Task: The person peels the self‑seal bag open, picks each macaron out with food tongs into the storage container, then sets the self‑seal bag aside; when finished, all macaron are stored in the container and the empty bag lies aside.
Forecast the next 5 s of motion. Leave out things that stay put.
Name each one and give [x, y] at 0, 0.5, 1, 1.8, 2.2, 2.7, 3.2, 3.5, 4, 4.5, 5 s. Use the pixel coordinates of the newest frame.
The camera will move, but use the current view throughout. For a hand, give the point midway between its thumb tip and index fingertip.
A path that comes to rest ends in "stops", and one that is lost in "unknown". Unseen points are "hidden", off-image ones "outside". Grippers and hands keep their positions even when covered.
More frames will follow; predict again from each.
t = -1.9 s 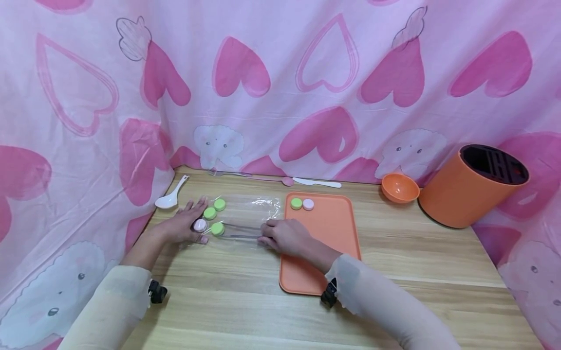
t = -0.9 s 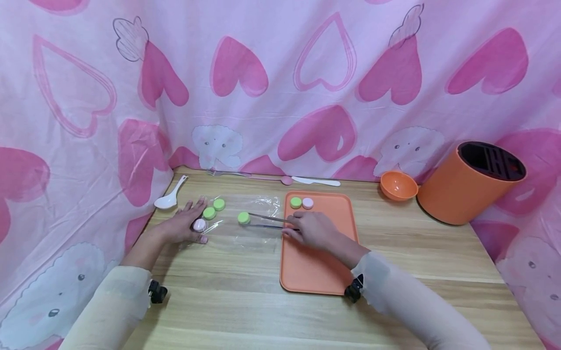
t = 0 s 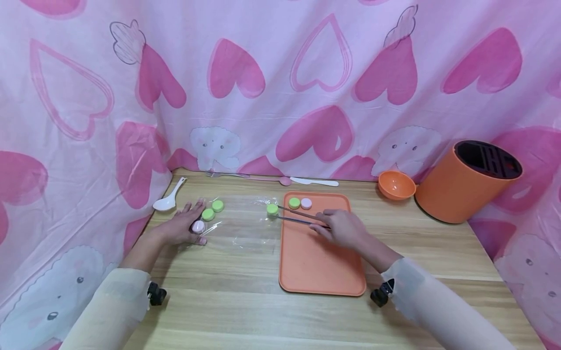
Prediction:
metal food tongs: [304, 219] [322, 213] [341, 212] [345, 216] [345, 216] [345, 213] [313, 219] [297, 228] [282, 235] [262, 231] [250, 219]
green macaron: [273, 209] [291, 200] [312, 198] [318, 203] stops
right hand: [315, 227] [333, 221] [352, 220] [358, 226] [358, 227] [357, 222] [329, 227] [315, 237] [298, 243] [278, 241] [265, 229]

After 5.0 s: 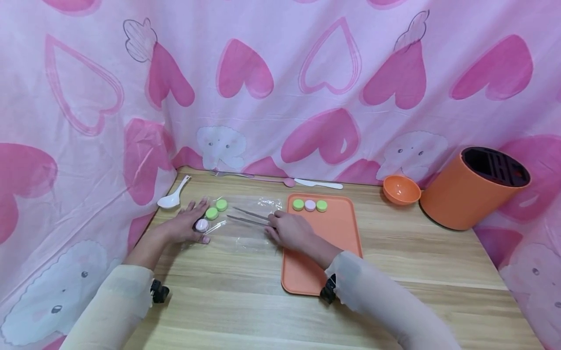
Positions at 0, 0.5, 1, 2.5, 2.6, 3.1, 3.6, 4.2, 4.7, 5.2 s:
metal food tongs: [254, 219] [249, 215] [248, 214] [259, 213] [262, 213] [276, 215] [293, 213] [315, 220] [327, 223] [328, 223]
green macaron: [222, 204] [222, 204] [221, 204] [233, 205] [236, 205] [249, 206] [265, 204] [285, 210] [298, 214] [298, 214]
right hand: [269, 229] [262, 226] [261, 224] [271, 224] [273, 224] [287, 223] [303, 218] [331, 231] [341, 235] [340, 235]

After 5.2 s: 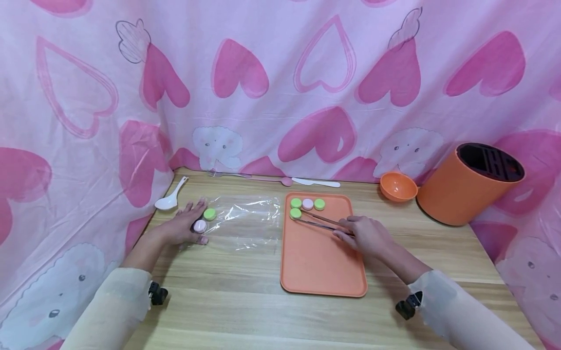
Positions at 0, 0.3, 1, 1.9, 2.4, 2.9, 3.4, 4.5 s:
metal food tongs: [326, 222] [326, 222] [298, 233] [264, 235] [247, 226] [237, 222] [235, 222] [251, 218]
green macaron: [209, 214] [209, 214] [209, 214] [209, 214] [209, 214] [209, 214] [209, 213] [223, 210]
right hand: [338, 233] [339, 232] [316, 242] [280, 244] [262, 234] [253, 233] [250, 232] [263, 228]

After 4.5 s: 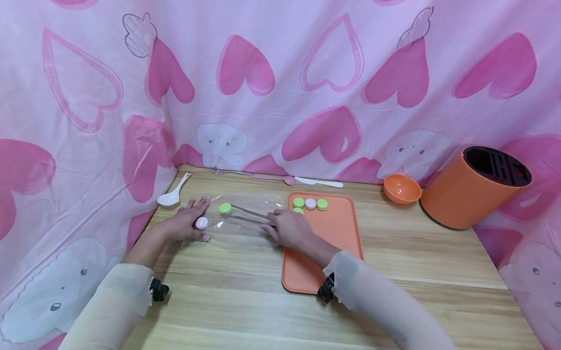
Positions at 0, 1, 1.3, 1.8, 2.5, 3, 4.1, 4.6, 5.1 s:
metal food tongs: [253, 217] [284, 214] [294, 215] [311, 219] [338, 224] [340, 228] [327, 225] [295, 233] [265, 235]
green macaron: [225, 208] [256, 204] [265, 204] [281, 207] [308, 210] [311, 214] stops
right hand: [265, 227] [299, 227] [306, 225] [324, 230] [350, 234] [353, 239] [339, 235] [311, 242] [283, 245]

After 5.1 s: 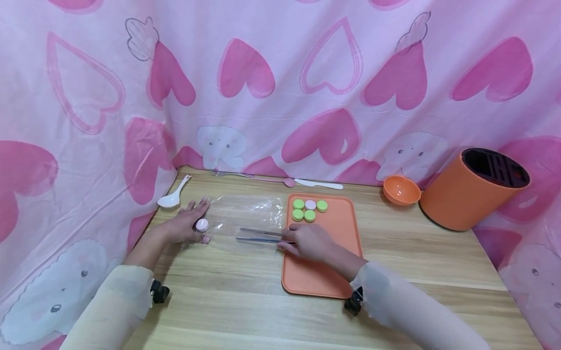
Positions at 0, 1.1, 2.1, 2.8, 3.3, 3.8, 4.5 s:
metal food tongs: [265, 236] [232, 230] [228, 228] [231, 227] [232, 227] [236, 227] [246, 223]
pink macaron: [202, 225] [202, 225] [203, 224] [205, 224] [206, 225] [208, 223] [218, 220]
right hand: [282, 246] [252, 240] [246, 237] [250, 236] [250, 237] [253, 237] [258, 232]

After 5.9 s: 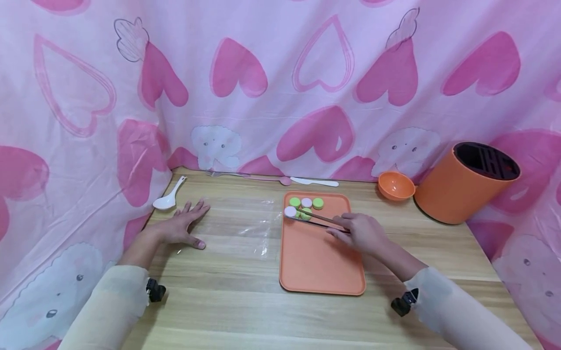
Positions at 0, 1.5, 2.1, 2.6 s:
metal food tongs: [321, 221] [346, 224] [368, 222] [389, 223]
pink macaron: [290, 211] [318, 213] stops
right hand: [332, 230] [358, 236] [380, 235] [403, 248]

